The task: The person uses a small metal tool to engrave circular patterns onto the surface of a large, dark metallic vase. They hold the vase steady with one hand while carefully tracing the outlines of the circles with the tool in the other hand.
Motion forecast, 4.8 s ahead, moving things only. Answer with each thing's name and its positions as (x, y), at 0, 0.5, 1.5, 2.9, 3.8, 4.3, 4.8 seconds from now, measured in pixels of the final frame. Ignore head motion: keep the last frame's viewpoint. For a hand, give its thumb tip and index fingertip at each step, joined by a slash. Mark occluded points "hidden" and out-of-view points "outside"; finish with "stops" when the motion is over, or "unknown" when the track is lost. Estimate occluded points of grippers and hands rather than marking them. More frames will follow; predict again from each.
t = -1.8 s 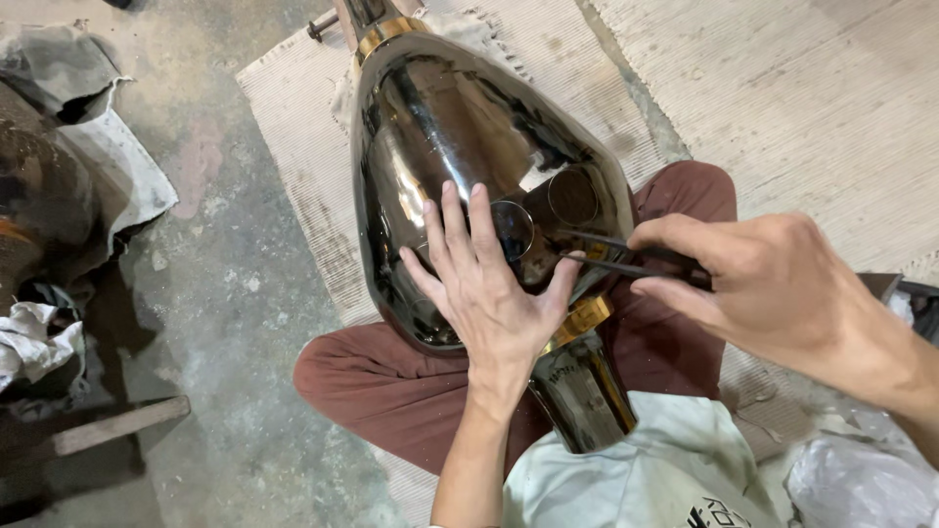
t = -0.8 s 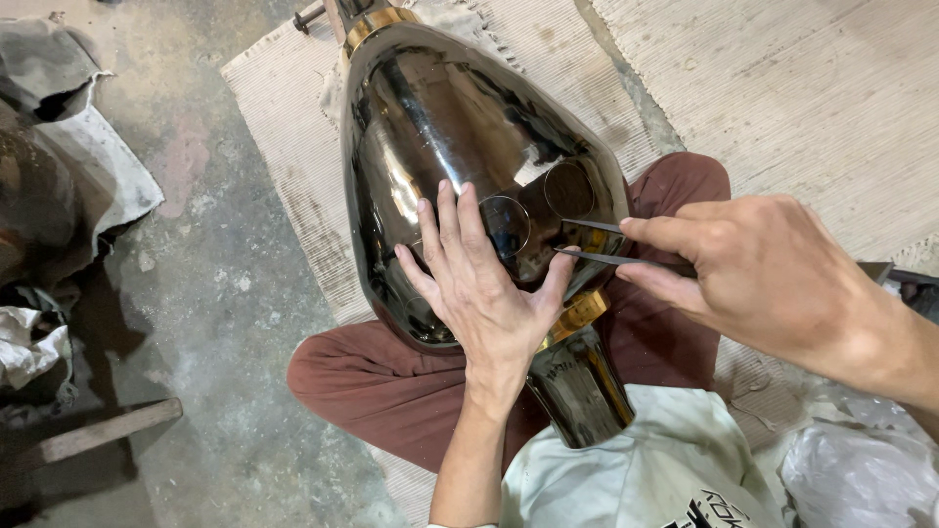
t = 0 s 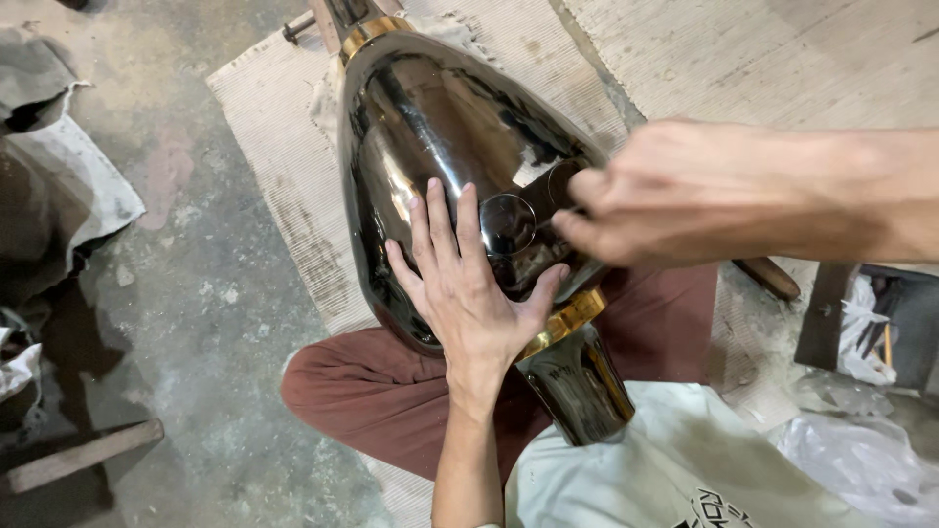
large dark metallic vase with gold bands: (475, 198) (483, 189) (445, 200) (430, 230) (457, 199) (478, 182) (485, 190)
black metal divider compass: (549, 223) (606, 219) (581, 240) hidden (640, 251) (577, 216) (622, 242)
left hand: (559, 276)/(464, 187) (576, 254)/(477, 162) (539, 262)/(434, 182) (494, 312)/(414, 212) (606, 275)/(573, 220) (547, 250)/(475, 151) (515, 250)/(442, 164)
right hand: (640, 200)/(574, 195) (621, 234)/(663, 248) (588, 271)/(556, 224) (556, 290)/(562, 234) (579, 225)/(621, 257) (598, 212)/(588, 208) (667, 259)/(597, 258)

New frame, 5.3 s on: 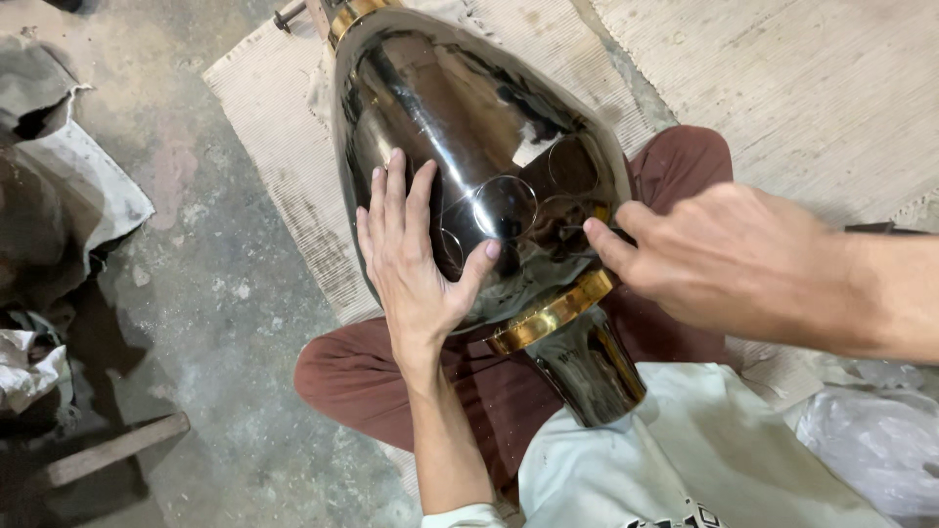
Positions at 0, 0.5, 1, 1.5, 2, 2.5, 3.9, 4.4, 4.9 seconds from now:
large dark metallic vase with gold bands: (478, 179) (470, 187) (456, 184) (447, 177) (438, 165) (444, 167) (454, 172) (458, 169) (461, 168)
black metal divider compass: (616, 227) (563, 215) (587, 169) (607, 130) (639, 210) (598, 227) (582, 216) (592, 221) (604, 217)
left hand: (503, 241)/(425, 165) (467, 244)/(392, 180) (324, 247)/(311, 207) (299, 239)/(341, 205) (470, 256)/(380, 208) (542, 234)/(443, 170) (550, 241)/(451, 172) stops
right hand: (661, 240)/(590, 213) (625, 255)/(592, 227) (602, 127)/(585, 154) (579, 122)/(587, 169) (629, 239)/(615, 180) (612, 262)/(588, 206) (616, 225)/(574, 201) (622, 247)/(591, 202) (616, 250)/(602, 192)

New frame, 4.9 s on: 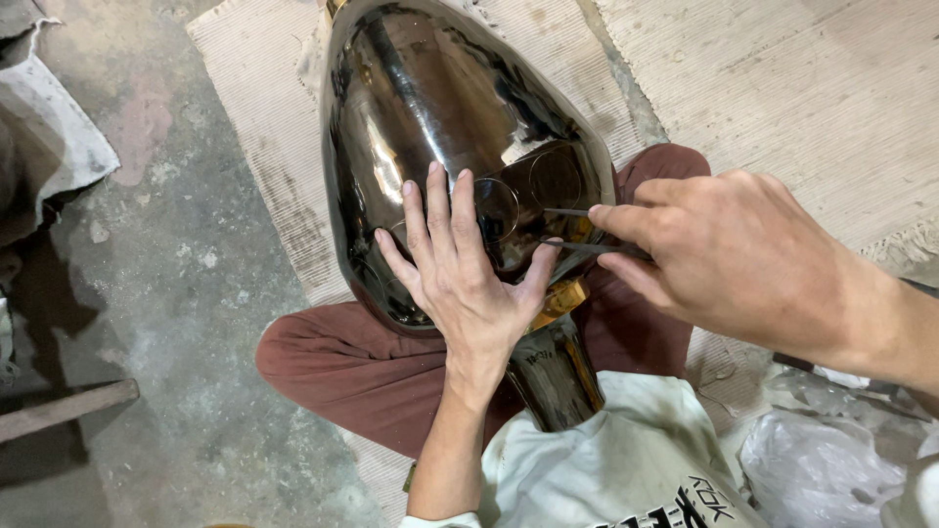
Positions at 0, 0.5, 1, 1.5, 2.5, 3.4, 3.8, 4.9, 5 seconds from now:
large dark metallic vase with gold bands: (464, 169) (464, 170) (466, 179) (468, 184) (474, 188) (483, 194) (483, 182) stops
black metal divider compass: (602, 235) (536, 244) (556, 241) (576, 239) hidden (629, 257) (606, 242) (671, 153) (692, 161)
left hand: (546, 252)/(459, 170) (522, 272)/(435, 172) (530, 277)/(448, 169) (543, 267)/(464, 166) (499, 218)/(497, 155) (496, 247)/(505, 177) (456, 216)/(406, 170) (327, 239)/(357, 210) (337, 247)/(335, 218)
right hand: (609, 269)/(602, 210) (612, 243)/(572, 223) (618, 193)/(551, 200) (614, 255)/(629, 273) (604, 263)/(589, 256) (662, 284)/(596, 250) (657, 267)/(588, 236) (645, 159)/(629, 151) (658, 190)/(646, 173)

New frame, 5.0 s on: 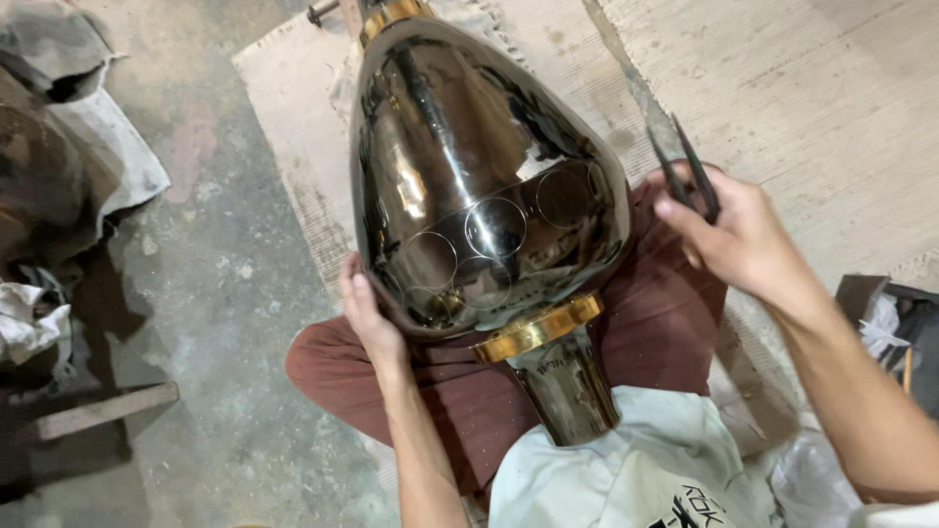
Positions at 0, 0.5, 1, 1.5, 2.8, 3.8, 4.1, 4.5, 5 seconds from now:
large dark metallic vase with gold bands: (484, 194) (483, 190) (482, 193) (483, 193) (478, 200) (481, 202) (476, 201) (481, 205) (483, 216)
black metal divider compass: (690, 176) (631, 260) (629, 259) (627, 259) (607, 256) (562, 263) (581, 258) (605, 252) (657, 274)
left hand: (349, 259)/(350, 232) (570, 258)/(458, 196) (570, 261)/(453, 206) (572, 262)/(458, 205) (565, 267)/(459, 205) (537, 298)/(461, 202) (544, 299)/(472, 201) (562, 288)/(483, 192) (628, 288)/(598, 239)
right hand: (657, 204)/(646, 188) (633, 301)/(631, 233) (628, 294)/(619, 229) (627, 294)/(626, 228) (625, 280)/(593, 238) (654, 241)/(571, 244) (663, 228)/(565, 236) (661, 263)/(650, 245) (615, 244)/(654, 274)

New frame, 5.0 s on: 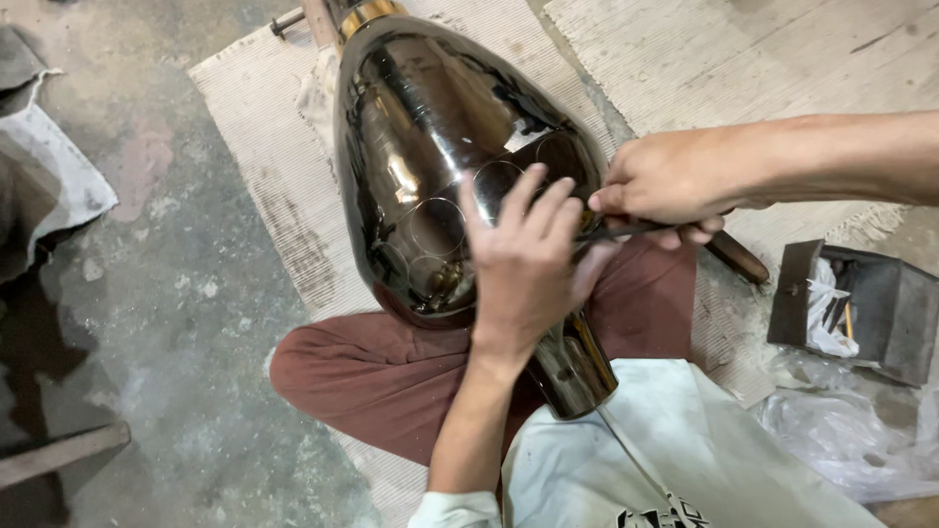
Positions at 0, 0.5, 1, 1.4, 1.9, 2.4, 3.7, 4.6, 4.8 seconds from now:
large dark metallic vase with gold bands: (467, 182) (465, 179) (471, 178) (473, 179) (478, 178) (483, 176) stops
black metal divider compass: (628, 229) (575, 208) (594, 227) (577, 230) (623, 234) (669, 239) (631, 224) (596, 206) (595, 206)
left hand: (607, 237)/(576, 193) (522, 202)/(481, 137) (485, 209)/(457, 138) (484, 214)/(454, 146) (465, 221)/(438, 156) (576, 248)/(521, 158) (573, 236)/(512, 157) stops
right hand: (588, 204)/(625, 231) (595, 212)/(587, 202) (646, 254)/(585, 252) (638, 253)/(584, 224) (605, 225)/(608, 215) (671, 274)/(653, 212) (630, 248)/(617, 202) (634, 213)/(598, 185) (635, 213)/(598, 187)

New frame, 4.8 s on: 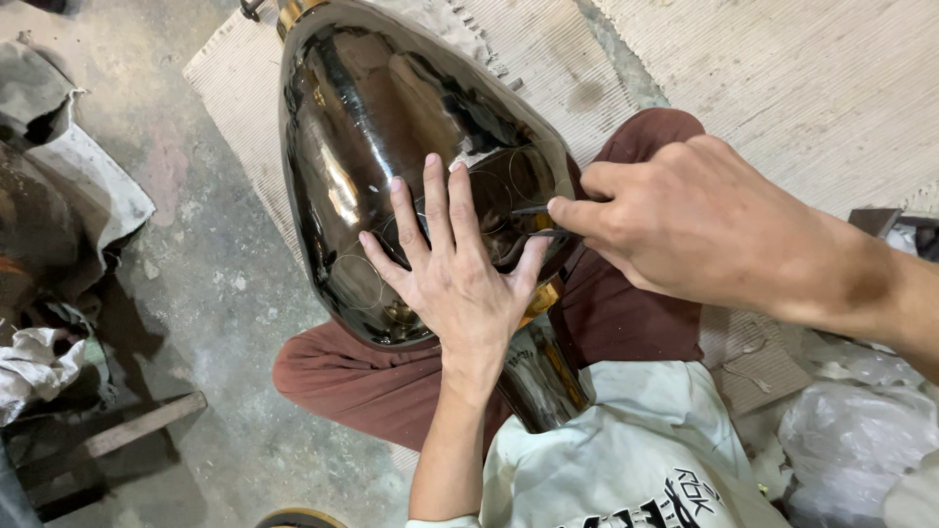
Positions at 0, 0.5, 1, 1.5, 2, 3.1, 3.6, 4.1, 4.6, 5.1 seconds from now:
black metal divider compass: (550, 220) (561, 222) (534, 220) (560, 205) (581, 226) (542, 217) (521, 227) (576, 234) (645, 250) (578, 219)
left hand: (543, 239)/(454, 161) (541, 240)/(453, 162) (534, 231)/(454, 162) (537, 240)/(454, 162) (535, 243)/(451, 164) (537, 238)/(466, 174) (497, 260)/(394, 164) (502, 254)/(401, 159) (566, 258)/(555, 211) (514, 251)/(484, 179)
right hand: (597, 227)/(554, 197) (601, 232)/(553, 206) (592, 224)/(533, 212) (596, 212)/(546, 192) (595, 260)/(568, 211) (590, 211)/(532, 204) (604, 206)/(541, 208) (600, 256)/(597, 221) (582, 221)/(635, 260) (592, 208)/(569, 201)

